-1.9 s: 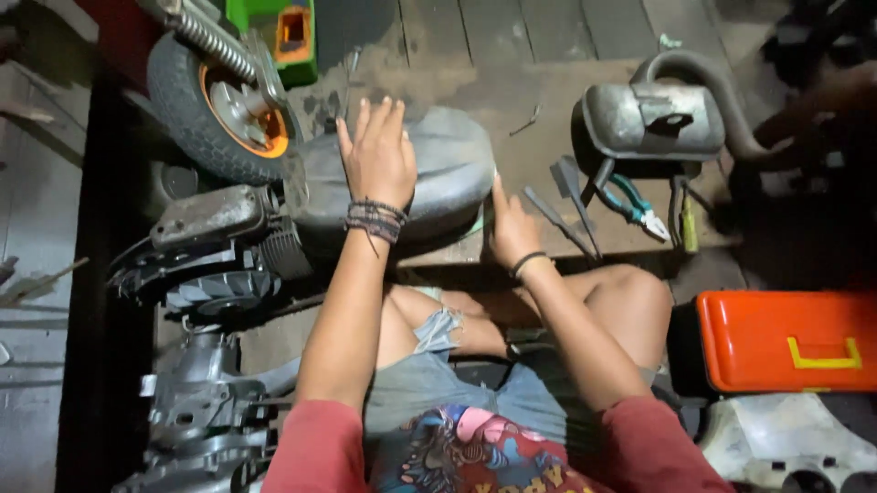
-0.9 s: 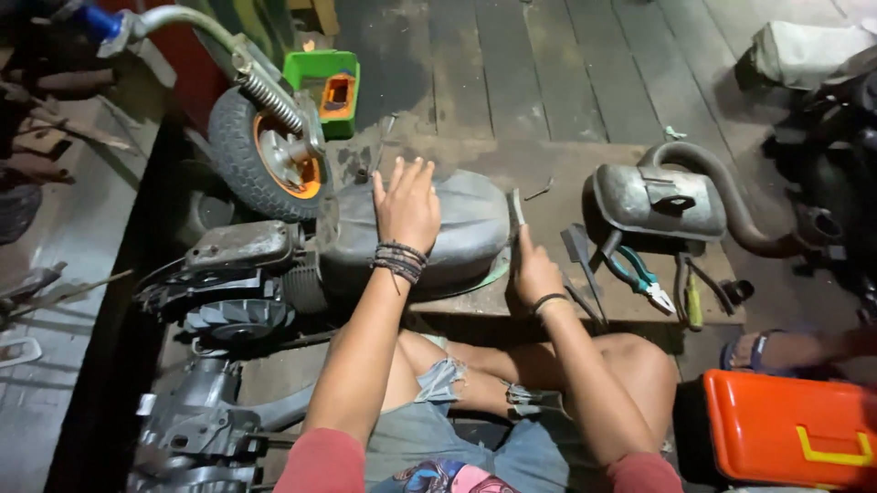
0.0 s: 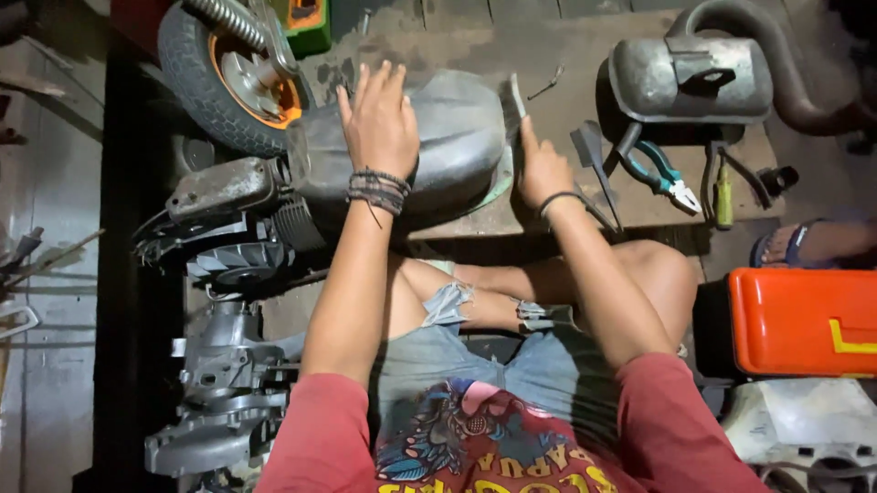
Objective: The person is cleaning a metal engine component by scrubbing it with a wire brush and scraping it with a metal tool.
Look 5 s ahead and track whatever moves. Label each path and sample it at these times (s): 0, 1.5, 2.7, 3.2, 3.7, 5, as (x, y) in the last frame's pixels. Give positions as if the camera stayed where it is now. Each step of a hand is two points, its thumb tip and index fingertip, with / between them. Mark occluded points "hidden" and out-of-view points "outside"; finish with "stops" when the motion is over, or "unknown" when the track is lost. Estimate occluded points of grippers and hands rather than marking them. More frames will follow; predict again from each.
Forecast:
grey metal fuel tank: (404, 151) (416, 134) (409, 144) (407, 146) (415, 146) (411, 136)
red-handled wire brush: (525, 123) (526, 136) (509, 116) (512, 127) (532, 165) (513, 143)
left hand: (401, 104)/(402, 70) (385, 79)/(378, 66) (413, 95)/(406, 78) (412, 96)/(407, 85) (426, 100)/(416, 81) (426, 82)/(416, 70)
right hand: (531, 169)/(529, 116) (547, 178)/(534, 131) (509, 136)/(505, 123) (516, 148)/(506, 118) (548, 193)/(532, 154) (531, 177)/(515, 133)

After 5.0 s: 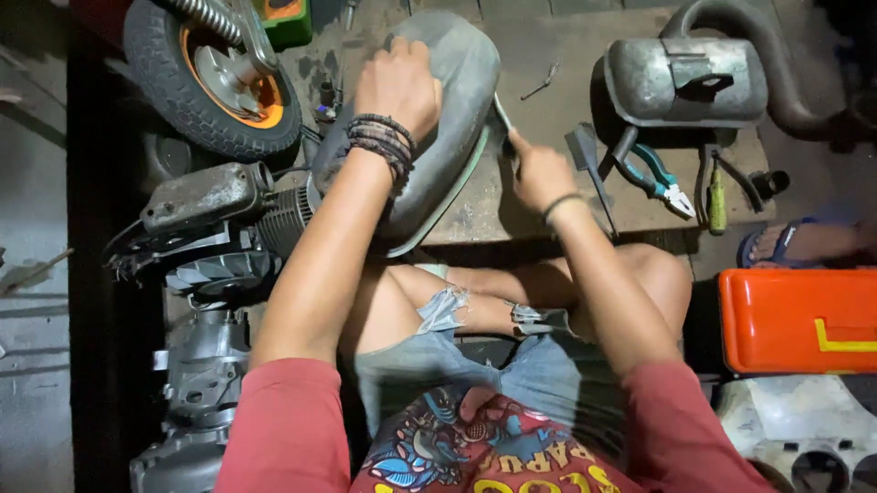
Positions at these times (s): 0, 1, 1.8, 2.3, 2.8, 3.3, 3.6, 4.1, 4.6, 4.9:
red-handled wire brush: (513, 140) (486, 101) (492, 82) (487, 148) (483, 144) (507, 122) (504, 104) (485, 116) (482, 96) (479, 87)
left hand: (423, 77)/(414, 64) (404, 55)/(392, 48) (401, 69)/(387, 67) (410, 80)/(390, 64) (415, 71)/(395, 65) (408, 62)/(393, 54) (407, 64)/(393, 52) (411, 68)/(393, 58) stops
right hand: (531, 174)/(515, 129) (499, 132)/(486, 94) (508, 118)/(494, 81) (493, 186)/(493, 141) (486, 177)/(489, 137) (511, 158)/(513, 113) (512, 136)/(510, 96) (492, 146)/(489, 105) (492, 128)/(478, 89) (488, 115)/(480, 83)

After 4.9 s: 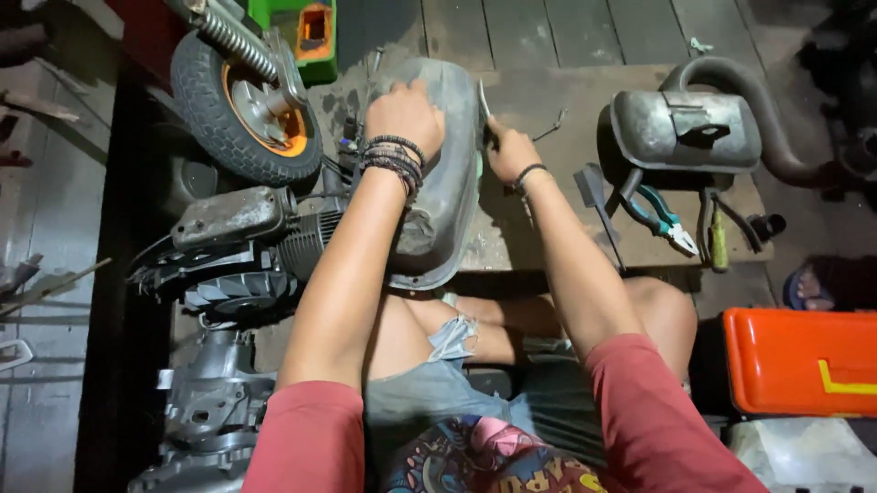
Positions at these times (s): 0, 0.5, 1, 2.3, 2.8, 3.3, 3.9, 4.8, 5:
red-handled wire brush: (489, 123) (504, 134) (506, 178) (501, 211) (530, 191) (496, 185) (499, 212) (511, 185) (494, 185)
left hand: (430, 109)/(412, 98) (430, 110)/(412, 101) (426, 101)/(409, 94) (413, 97)/(399, 100) (394, 102)/(376, 104) (372, 102)/(360, 105) (388, 107)/(375, 99) (408, 113)/(394, 114) (410, 114)/(396, 117)
right hand: (497, 149)/(489, 120) (511, 166)/(507, 131) (510, 208)/(512, 169) (500, 256)/(508, 207) (527, 225)/(540, 179) (500, 227)/(505, 178) (507, 246)/(507, 205) (517, 222)/(520, 179) (499, 223)/(502, 180)

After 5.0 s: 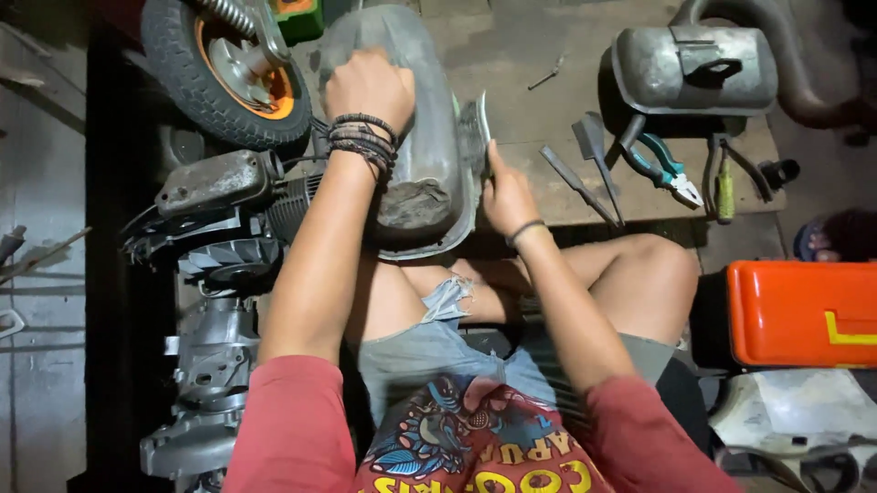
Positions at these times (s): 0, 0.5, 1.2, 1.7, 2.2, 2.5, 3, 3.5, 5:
red-handled wire brush: (486, 148) (477, 143) (482, 128) (496, 152) (498, 187) (496, 196) (510, 191) (516, 192) (544, 149)
left hand: (392, 73)/(378, 76) (397, 84)/(385, 85) (400, 74)/(379, 71) (398, 66)/(379, 62) (399, 61)/(378, 55) (399, 63)/(379, 55) (396, 60)/(380, 61) (395, 62)/(378, 60) (401, 72)/(389, 64)
right hand: (493, 188)/(495, 142) (483, 179)/(485, 138) (494, 163)/(490, 124) (508, 191)/(508, 150) (509, 226)/(508, 183) (503, 238)/(507, 193) (514, 235)/(519, 190) (518, 231)/(525, 189) (610, 186)/(615, 181)

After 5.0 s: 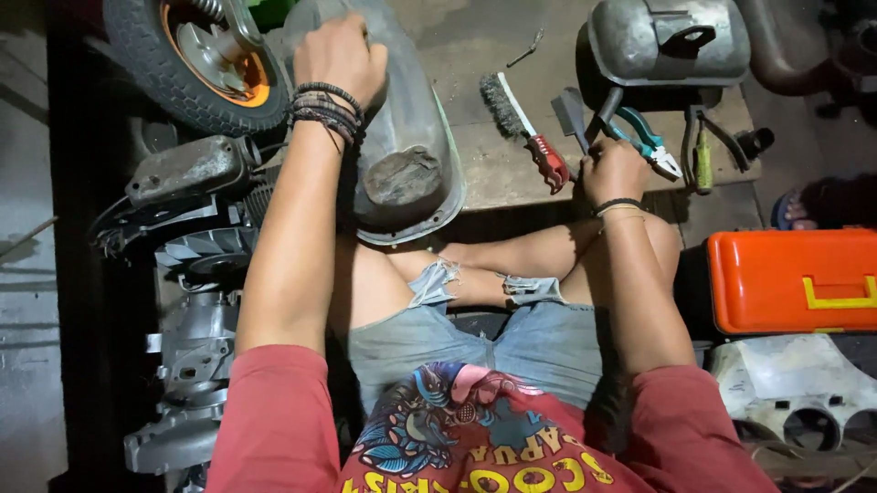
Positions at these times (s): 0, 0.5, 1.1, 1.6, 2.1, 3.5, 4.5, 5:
grey metal fuel tank: (384, 114) (377, 115) (370, 110) (366, 105) (363, 101) (380, 111) stops
dark flat metal scraper: (575, 126) (573, 128) (476, 151) (472, 163) (481, 153) (485, 137) (508, 191) (491, 185)
left hand: (368, 46)/(354, 39) (370, 48)/(345, 47) (365, 58)/(339, 47) (367, 66)/(342, 52) (367, 69)/(342, 58) (359, 42)/(346, 27) (369, 25)/(351, 36) (363, 31)/(348, 35)
right hand: (590, 159)/(596, 154) (597, 150)/(607, 155) (495, 174)/(491, 153) (492, 188)/(485, 160) (494, 178)/(495, 153) (500, 169)/(497, 137) (518, 222)/(516, 201) (512, 217)/(505, 189)

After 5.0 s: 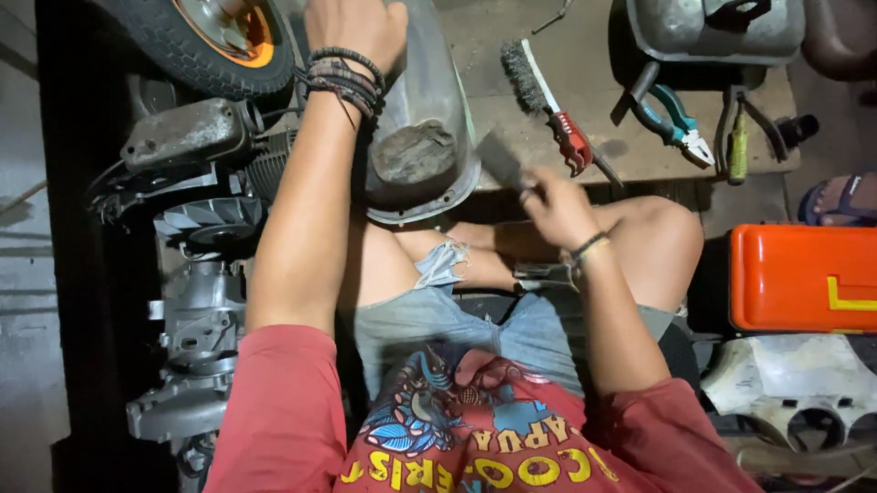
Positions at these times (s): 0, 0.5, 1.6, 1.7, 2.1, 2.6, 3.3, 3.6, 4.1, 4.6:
grey metal fuel tank: (401, 88) hidden (387, 89) (387, 83) (386, 88) (390, 100) (384, 94) (383, 95) (384, 100) (387, 112)
dark flat metal scraper: (510, 170) (506, 140) (496, 128) (496, 130) (501, 125) (481, 137) (473, 103) (472, 112) (472, 133) (474, 138)
right hand: (529, 204)/(523, 175) (519, 170)/(517, 142) (508, 157)/(507, 127) (507, 165)/(506, 142) (508, 160)/(509, 134) (494, 156)/(484, 139) (487, 124)/(486, 99) (488, 131)/(486, 106) (487, 158)/(487, 134) (480, 161)/(480, 139)

